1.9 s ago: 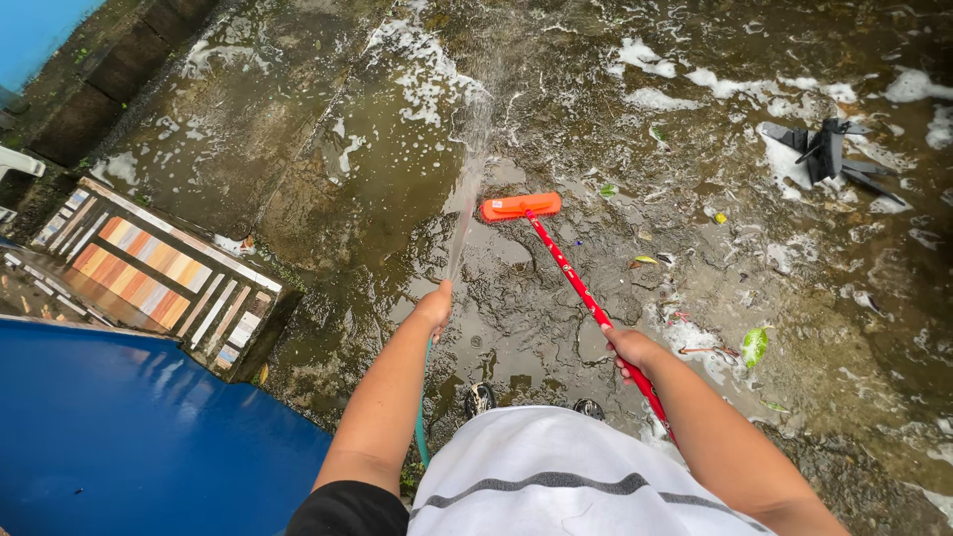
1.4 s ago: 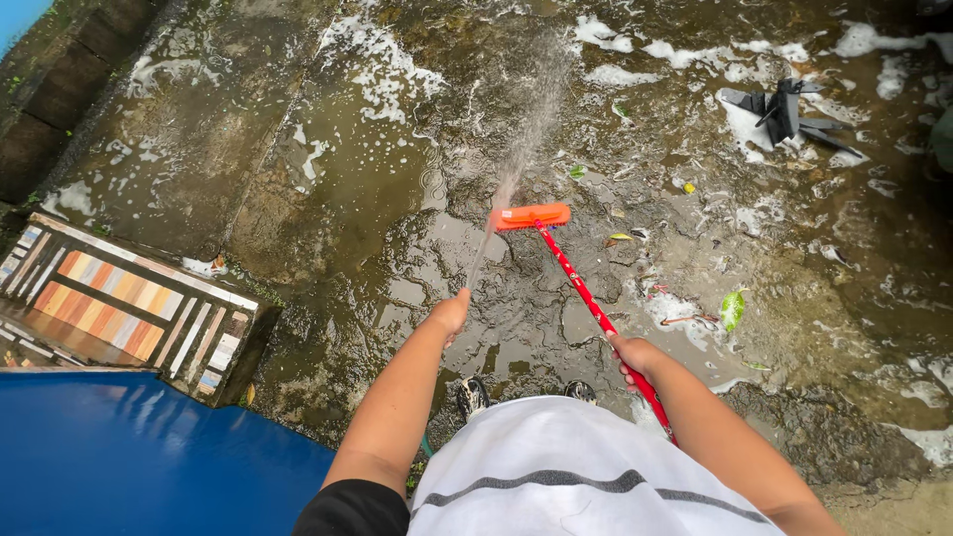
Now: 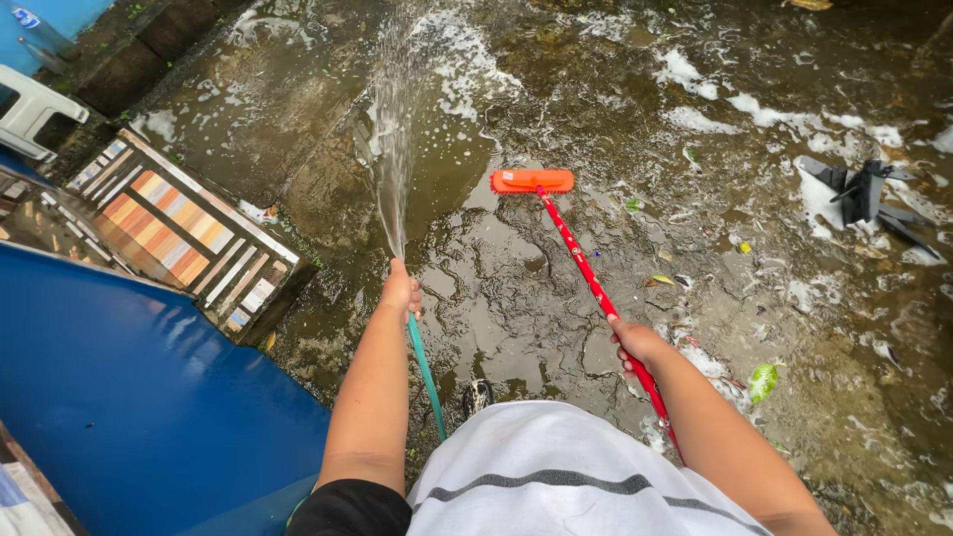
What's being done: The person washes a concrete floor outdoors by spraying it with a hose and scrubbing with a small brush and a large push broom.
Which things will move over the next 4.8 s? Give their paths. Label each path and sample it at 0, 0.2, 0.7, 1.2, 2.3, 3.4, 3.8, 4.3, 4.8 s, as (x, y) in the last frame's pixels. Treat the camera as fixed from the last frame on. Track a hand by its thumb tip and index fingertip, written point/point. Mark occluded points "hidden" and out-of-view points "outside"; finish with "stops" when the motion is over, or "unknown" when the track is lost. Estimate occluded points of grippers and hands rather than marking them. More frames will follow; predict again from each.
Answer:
push broom with red handle and orange head: (579, 259) (555, 255) (517, 263) (559, 265) (674, 363) (664, 404) (684, 443) (689, 421) (614, 318)
teal garden hose: (426, 372) (414, 384) (409, 395) (428, 386) (448, 410) hidden hidden (470, 379) (453, 369)
left hand: (397, 256)/(411, 287) (359, 274)/(378, 302) (353, 288)/(372, 316) (443, 276)/(445, 308) (535, 301)/(520, 326) (570, 360)/(542, 379) (590, 389)/(557, 403) (531, 301)/(516, 326) (489, 271)/(481, 301)
right hand: (609, 317)/(613, 343) (591, 309)/(598, 334) (562, 310)/(573, 334) (598, 320)/(604, 346) (676, 433)/(667, 460) (665, 467)/(654, 496) (678, 503)/(664, 533) (687, 480)/(675, 510) (618, 358)/(621, 384)

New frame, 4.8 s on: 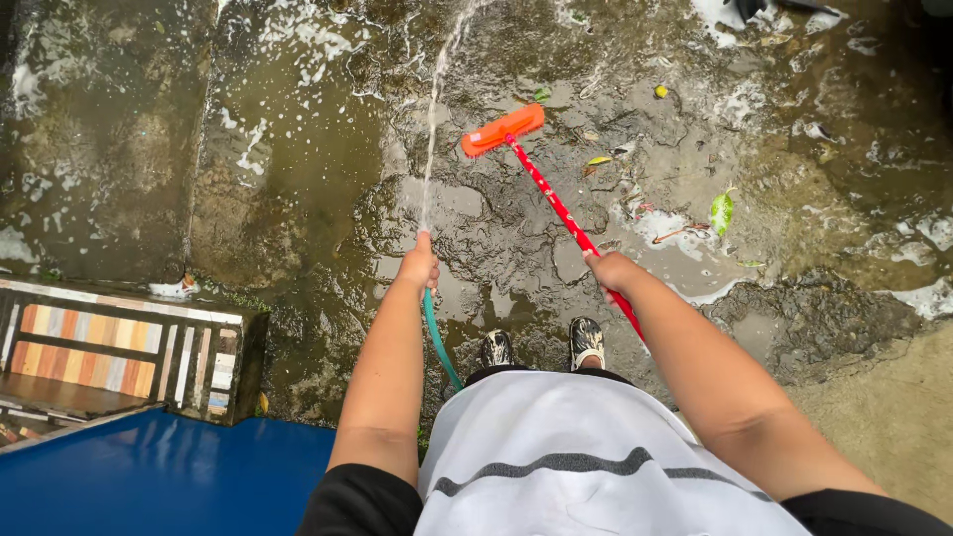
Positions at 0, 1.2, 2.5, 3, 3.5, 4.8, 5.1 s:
push broom with red handle and orange head: (566, 217) (613, 243) (593, 155) (754, 204) (741, 244) outside (850, 281)
teal garden hose: (438, 342) (483, 310) (482, 256) (499, 279) (504, 306) (640, 299) (683, 293)
left hand: (425, 232)/(432, 266) (462, 212)/(473, 245) (488, 212)/(491, 228) (510, 221)/(510, 242) (522, 245)/(521, 270) (654, 291)/(632, 309) (698, 288)/(679, 315)
right hand: (585, 254)/(597, 276) (655, 297)/(673, 317) (610, 168)/(626, 181) (781, 226)/(809, 240) (753, 248)/(777, 255) outside (859, 285)/(878, 299)

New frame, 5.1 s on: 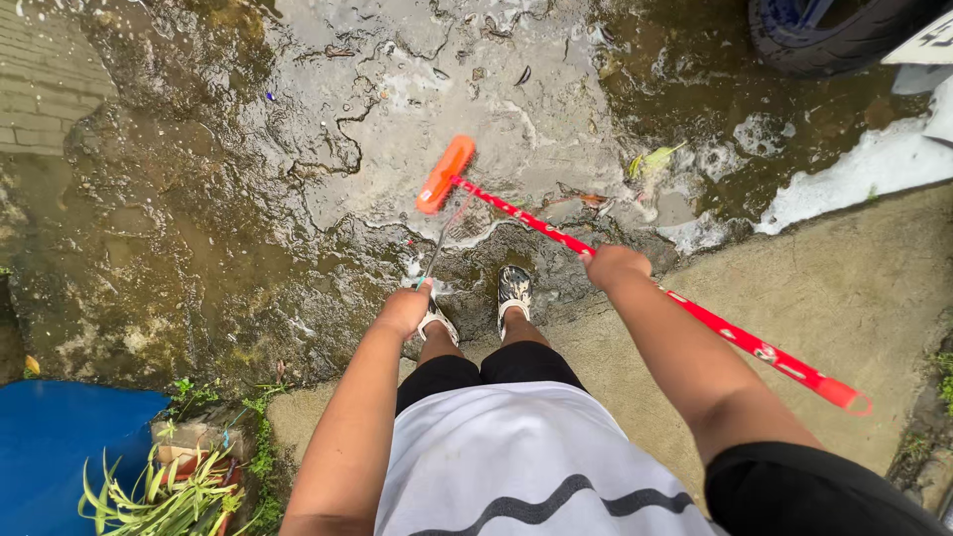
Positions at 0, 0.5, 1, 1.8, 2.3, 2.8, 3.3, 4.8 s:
push broom with red handle and orange head: (581, 249) (712, 221) (446, 120) (370, 58) (474, 88) (463, 71) (481, 89) outside
teal garden hose: (418, 283) (385, 357) (346, 308) (293, 274) (279, 195) (269, 275) (264, 117) hidden
left hand: (427, 279)/(420, 304) (398, 273)/(393, 302) (316, 206)/(329, 230) (268, 211)/(266, 210) (277, 196)/(287, 193) (252, 206)/(258, 201) (299, 163)/(305, 162) outside
right hand: (584, 255)/(604, 264) (743, 257)/(765, 265) (495, 161)/(506, 178) (423, 98)/(445, 106) (525, 126)/(556, 141) (492, 107)/(524, 116) (517, 130)/(528, 153) outside

